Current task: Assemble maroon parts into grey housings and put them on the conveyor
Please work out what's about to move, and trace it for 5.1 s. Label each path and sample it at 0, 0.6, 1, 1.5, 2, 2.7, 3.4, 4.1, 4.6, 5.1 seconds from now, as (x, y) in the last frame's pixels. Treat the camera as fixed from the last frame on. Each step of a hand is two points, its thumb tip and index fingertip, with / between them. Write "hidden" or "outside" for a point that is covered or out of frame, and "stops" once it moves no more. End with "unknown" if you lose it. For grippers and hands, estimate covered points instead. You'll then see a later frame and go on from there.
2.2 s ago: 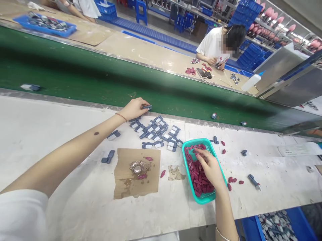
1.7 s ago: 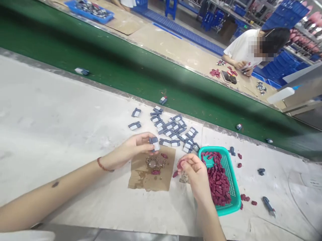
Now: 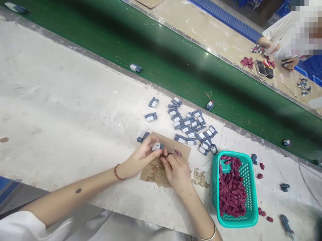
grey housing with white panel: (158, 147) (162, 162) (161, 165) (162, 170) (164, 174) (180, 131) (194, 92) stops
grey housing with white panel: (135, 68) (135, 68) (135, 68) (135, 68) (135, 68) (135, 68) (198, 116) (164, 148) (159, 140) (159, 141)
small maroon part: hidden (171, 162) (166, 165) (169, 173) (171, 177) (185, 128) (196, 88) stops
small maroon part: hidden hidden hidden hidden hidden hidden (242, 186) (172, 165) (174, 163) (175, 161)
left hand: (163, 150)/(160, 145) (166, 165)/(168, 166) (167, 167)/(163, 170) (167, 173)/(159, 176) (168, 176)/(162, 177) unknown
right hand: (165, 157)/(163, 165) (175, 155)/(176, 164) (168, 158)/(168, 167) (170, 162)/(167, 171) (171, 164)/(166, 174) (217, 183)/(210, 185) (234, 181)/(228, 173) (172, 161)/(173, 168) (165, 158)/(163, 166) (165, 158)/(163, 165)

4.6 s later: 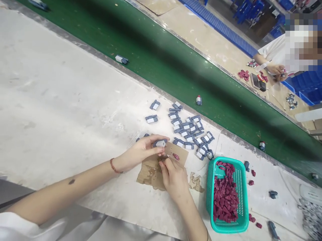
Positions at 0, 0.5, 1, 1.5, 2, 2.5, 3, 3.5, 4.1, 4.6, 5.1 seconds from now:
grey housing with white panel: (160, 143) (160, 144) (164, 157) (166, 163) (166, 165) (169, 171) (167, 87) (175, 91) (190, 98) stops
grey housing with white panel: (121, 60) (121, 60) (121, 60) (121, 60) (121, 60) (121, 60) (121, 60) (189, 103) (188, 144) (167, 153) (162, 145)
small maroon part: (175, 168) (177, 166) (179, 163) (176, 164) (175, 167) (178, 174) (173, 90) (181, 93) (198, 101) stops
small maroon part: hidden hidden hidden hidden hidden hidden hidden hidden (212, 186) (174, 165) (163, 162)
left hand: (166, 148)/(169, 141) (164, 147)/(164, 149) (166, 158)/(166, 161) (168, 164)/(165, 167) (168, 168)/(161, 171) (170, 172)/(159, 175) (169, 89)/(167, 91) (185, 104)/(186, 102) (186, 140)/(179, 140) (169, 155)/(167, 146) (165, 151)/(167, 142)
right hand: (163, 161)/(161, 169) (164, 160)/(161, 168) (181, 156)/(182, 166) (178, 158)/(176, 166) (174, 160)/(171, 169) (172, 165)/(168, 177) (174, 176)/(166, 183) (229, 181)/(223, 176) (212, 183)/(211, 181) (171, 163)/(172, 163) (166, 161)/(164, 169)

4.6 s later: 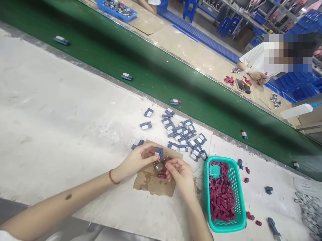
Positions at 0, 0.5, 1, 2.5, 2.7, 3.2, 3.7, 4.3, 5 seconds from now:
grey housing with white panel: (159, 153) (155, 148) (153, 148) (158, 162) (158, 164) (171, 155) (180, 103) (194, 111) (194, 111)
grey housing with white panel: (127, 76) (127, 76) (127, 76) (127, 76) (127, 76) (127, 76) (127, 76) (222, 120) (164, 160)
small maroon part: (168, 165) (156, 162) hidden (163, 161) (163, 163) (180, 157) (185, 105) (199, 111) (199, 111)
small maroon part: hidden hidden hidden hidden hidden hidden hidden (216, 178) (180, 174)
left hand: (162, 156)/(161, 149) (158, 153)/(160, 145) (158, 149)/(158, 151) (159, 165)/(161, 169) (159, 166)/(160, 170) (167, 154)/(170, 155) (175, 102)/(177, 100) (196, 113)/(198, 112) (165, 155)/(163, 152)
right hand: (164, 164)/(166, 165) (161, 163)/(160, 172) (160, 165)/(157, 169) (166, 159)/(165, 167) (167, 160)/(164, 172) (179, 162)/(171, 170) (222, 185)/(217, 182) (214, 178)/(212, 174) (181, 165)/(180, 170)

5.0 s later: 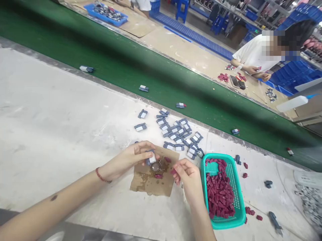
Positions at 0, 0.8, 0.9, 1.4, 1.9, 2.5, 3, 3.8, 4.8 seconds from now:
grey housing with white panel: (151, 158) (141, 148) (141, 148) (145, 152) (149, 160) (150, 163) (165, 154) (194, 112) (194, 112)
grey housing with white panel: (144, 88) (144, 88) (144, 88) (144, 88) (144, 88) (144, 88) (144, 88) (144, 88) (227, 128)
grey housing with white panel: (87, 69) (87, 69) (87, 69) (87, 69) (87, 69) (87, 69) (87, 69) (151, 107) (144, 111)
small maroon part: (174, 172) (153, 163) (154, 163) (159, 162) (158, 161) (157, 164) (171, 157) (197, 110) (197, 110)
left hand: (158, 154)/(157, 151) (151, 154)/(150, 148) (152, 155)/(150, 149) (154, 157)/(150, 154) (155, 165)/(153, 162) (155, 167)/(155, 165) (166, 154)/(168, 152) (155, 110)/(150, 107) (215, 122)/(214, 123)
right hand: (174, 163)/(174, 168) (156, 160)/(156, 170) (154, 161)/(154, 171) (162, 155)/(164, 165) (162, 155)/(162, 164) (161, 160)/(158, 168) (174, 157)/(166, 164) (200, 175)/(191, 171) (220, 172)/(214, 170)

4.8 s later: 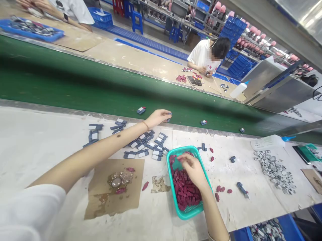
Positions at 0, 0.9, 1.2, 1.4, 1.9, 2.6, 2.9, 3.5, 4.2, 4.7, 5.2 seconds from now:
grey housing with white panel: (168, 118) (60, 164) (57, 161) (57, 162) (68, 163) (73, 174) (69, 174) (74, 162) (113, 106) stops
grey housing with white panel: outside outside outside outside outside outside outside outside (92, 97) (78, 111) (62, 130)
grey housing with white panel: outside outside outside outside outside outside outside outside (95, 94) (86, 108) (74, 128)
small maroon part: (179, 159) (85, 177) (83, 177) (82, 177) (95, 168) (76, 171) (77, 172) (84, 161) (114, 103) stops
left hand: (171, 117)/(171, 117) (99, 166)/(102, 159) (95, 167)/(102, 158) (97, 166)/(104, 159) (96, 167)/(109, 165) (98, 179)/(111, 178) (98, 179)/(108, 181) (102, 163)/(111, 165) (96, 99)/(96, 94) (87, 111)/(86, 110) (70, 132)/(68, 132)
right hand: (181, 160)/(176, 160) (111, 174)/(113, 183) (108, 174)/(110, 184) (111, 173)/(110, 182) (118, 168)/(117, 175) (108, 169)/(110, 175) (107, 171)/(108, 177) (119, 167)/(115, 176) (126, 170)/(119, 178) (153, 173)/(148, 174) (173, 171)/(172, 174)

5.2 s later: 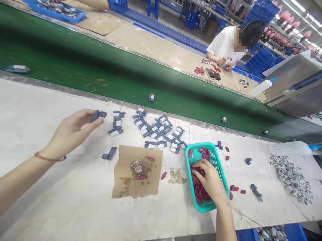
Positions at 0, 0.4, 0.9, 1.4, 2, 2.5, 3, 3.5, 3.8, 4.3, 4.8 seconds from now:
grey housing with white panel: (95, 116) (133, 162) (117, 162) (113, 150) (113, 147) (122, 150) (126, 158) (129, 161) (132, 162) (145, 103) (144, 91)
grey housing with white panel: (102, 114) (83, 115) (83, 115) (83, 115) (83, 115) (83, 115) (83, 115) (83, 115) (83, 115) (83, 115) hidden
grey housing with white panel: (18, 69) (18, 69) (18, 69) (18, 69) (18, 69) (18, 69) (18, 69) (18, 69) (18, 69) (18, 69) (132, 98)
small maroon part: (194, 169) (188, 168) (144, 161) (144, 159) (144, 157) (143, 156) (139, 159) (139, 161) (141, 162) (151, 105) (149, 92)
left hand: (104, 119)/(101, 119) (136, 160)/(143, 156) (136, 163)/(142, 164) (128, 154)/(134, 145) (125, 144)/(129, 143) (131, 153)/(130, 151) (135, 164)/(129, 161) (138, 167)/(133, 162) (139, 167)/(136, 162) (149, 107)/(148, 105) (138, 102)/(135, 100)
right hand: (193, 168)/(191, 170) (189, 168)/(191, 168) (146, 163)/(140, 158) (144, 160)/(145, 165) (132, 161)/(135, 170) (148, 149)/(149, 159) (144, 151)/(145, 162) (143, 155)/(144, 166) (145, 158)/(144, 172) (162, 163)/(160, 175) (198, 162)/(195, 162)

